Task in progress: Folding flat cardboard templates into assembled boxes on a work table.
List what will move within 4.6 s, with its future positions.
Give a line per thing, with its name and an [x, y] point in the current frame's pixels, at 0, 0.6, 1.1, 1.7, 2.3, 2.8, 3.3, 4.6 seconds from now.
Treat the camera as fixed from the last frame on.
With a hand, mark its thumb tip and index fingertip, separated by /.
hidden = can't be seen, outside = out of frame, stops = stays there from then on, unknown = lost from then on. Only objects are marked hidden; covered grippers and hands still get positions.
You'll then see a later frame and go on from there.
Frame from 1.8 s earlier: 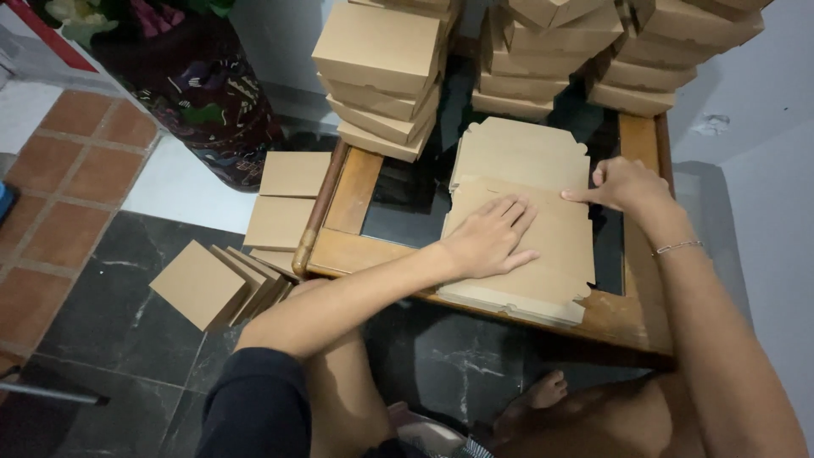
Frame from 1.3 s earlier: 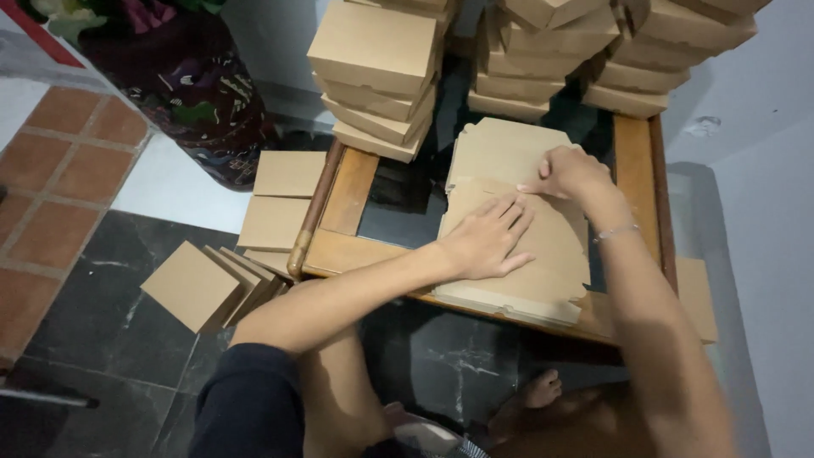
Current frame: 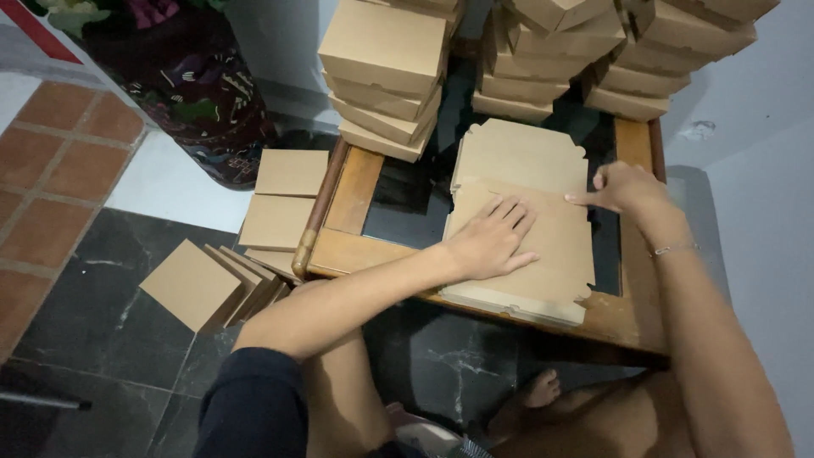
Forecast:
flat brown cardboard box template: [520, 242] [518, 244] [518, 246] [517, 242] [527, 235] [528, 183] [544, 169] [530, 220]
left hand: [539, 258]/[533, 213] [534, 258]/[528, 218] [538, 257]/[529, 217] [511, 233]/[520, 202] [468, 215]/[501, 182] [477, 204]/[490, 173] [494, 154]/[471, 183] [507, 163]/[497, 140]
right hand: [562, 199]/[597, 199] [492, 188]/[514, 179] [489, 184]/[515, 177] [568, 202]/[597, 197] [595, 225]/[586, 200] [598, 189]/[590, 198] [619, 201]/[622, 190] [543, 181]/[550, 147]

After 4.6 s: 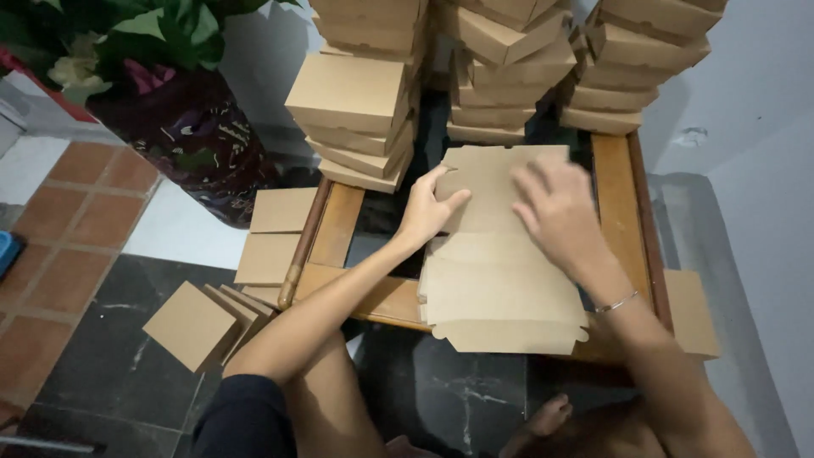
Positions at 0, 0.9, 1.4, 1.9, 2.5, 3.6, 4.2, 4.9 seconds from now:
left hand: [474, 191]/[463, 169] [488, 199]/[494, 165] [493, 204]/[500, 163] [496, 199]/[494, 171] [497, 195]/[490, 171] [501, 194]/[482, 164] [501, 166]/[488, 157] [495, 172]/[491, 162]
right hand: [511, 206]/[513, 173] [488, 236]/[494, 202] [489, 233]/[494, 204] [491, 232]/[497, 204] [494, 232]/[499, 204] [499, 226]/[507, 201] [501, 221]/[515, 200] [505, 220]/[520, 198]

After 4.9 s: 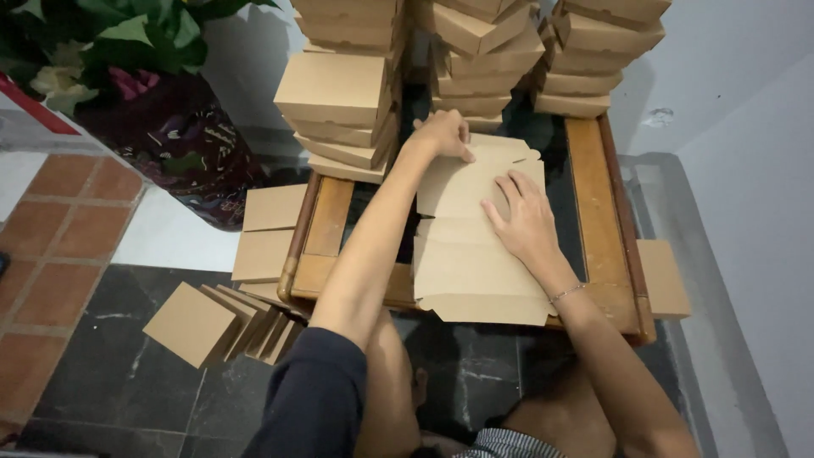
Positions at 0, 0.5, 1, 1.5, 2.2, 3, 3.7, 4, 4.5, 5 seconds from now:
left hand: [472, 157]/[468, 148] [475, 151]/[485, 145] [472, 153]/[480, 153] [479, 162]/[483, 164] [478, 172]/[482, 162] [484, 191]/[483, 163] [494, 209]/[491, 172] [504, 224]/[497, 179] stops
right hand: [483, 201]/[496, 180] [470, 189]/[481, 165] [469, 191]/[479, 168] [467, 194]/[479, 167] [485, 181]/[489, 159] [482, 193]/[491, 170] [492, 192]/[494, 174] [505, 183]/[501, 179] [512, 174]/[520, 170] [506, 173]/[519, 172]

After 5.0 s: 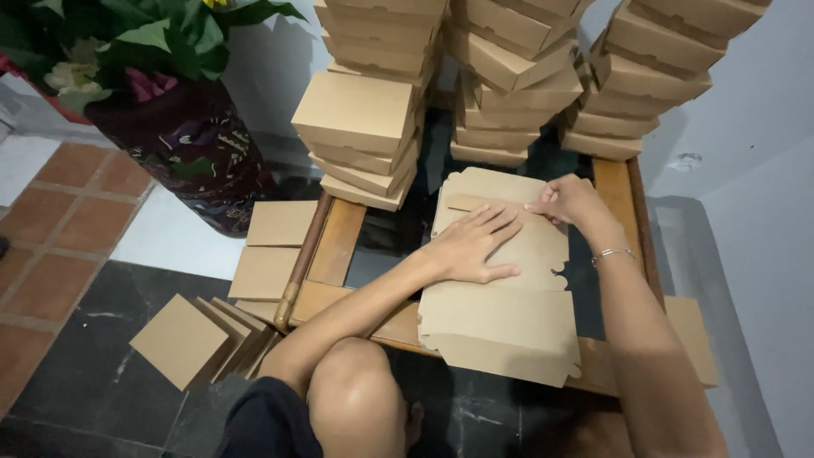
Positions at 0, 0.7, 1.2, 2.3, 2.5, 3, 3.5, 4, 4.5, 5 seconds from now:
left hand: [518, 276]/[522, 224] [519, 273]/[520, 226] [518, 272]/[505, 246] [518, 270]/[516, 227] stops
right hand: [527, 214]/[540, 213] [502, 207]/[514, 208] [445, 202]/[462, 193] [536, 218]/[579, 217] [547, 217]/[592, 220] [537, 215]/[562, 214] [490, 195]/[503, 193] [452, 198]/[488, 182] [521, 212]/[569, 203] [544, 218]/[585, 220]

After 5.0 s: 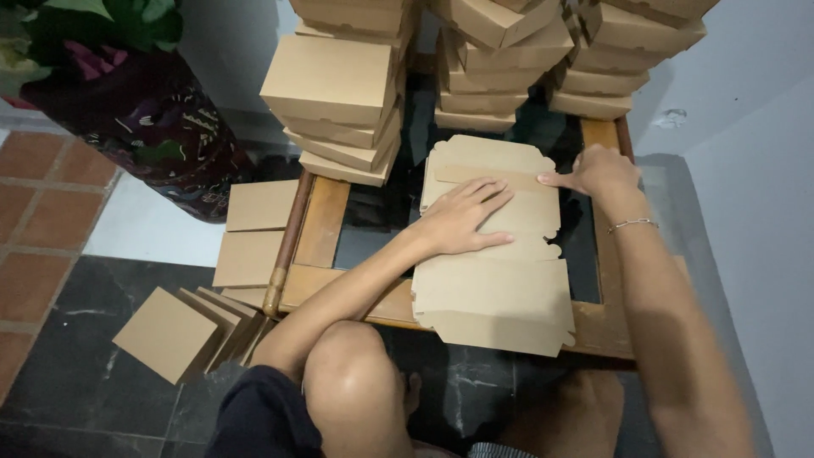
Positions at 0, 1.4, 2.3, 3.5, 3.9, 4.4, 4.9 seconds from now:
flat brown cardboard box template: [491, 252] [495, 253] [493, 255] [542, 210] [549, 219] [546, 218] [540, 219]
left hand: [512, 242]/[510, 196] [514, 241]/[510, 194] [475, 189]/[477, 169] [442, 247]/[451, 238] [449, 248]/[452, 242] [451, 256]/[451, 247] [452, 249]/[447, 248]
right hand: [537, 184]/[578, 184] [502, 174]/[547, 161] [558, 299]/[570, 299] [467, 232]/[471, 205] [459, 270]/[459, 244] [459, 261]/[458, 256] [463, 250]/[463, 251]

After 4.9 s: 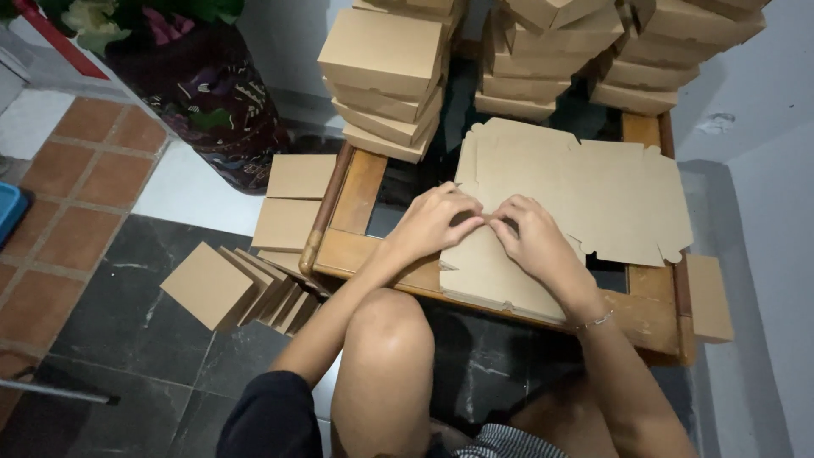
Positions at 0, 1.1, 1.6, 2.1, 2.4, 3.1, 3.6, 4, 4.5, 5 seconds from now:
left hand: [481, 223]/[477, 222] [485, 212]/[508, 192] [487, 209]/[509, 192] [488, 201]/[509, 188] [486, 198]/[508, 188] [493, 205]/[508, 192] [494, 206]/[509, 191] [493, 205]/[507, 190] [490, 202]/[508, 190] [496, 190]/[493, 167]
right hand: [492, 224]/[492, 225] [503, 250]/[495, 225] [504, 249]/[494, 228] [485, 246]/[479, 229] [480, 244]/[474, 225] [508, 248]/[499, 230] [507, 257]/[494, 216] [482, 250]/[473, 206] [526, 261]/[527, 215] [527, 263]/[532, 224]

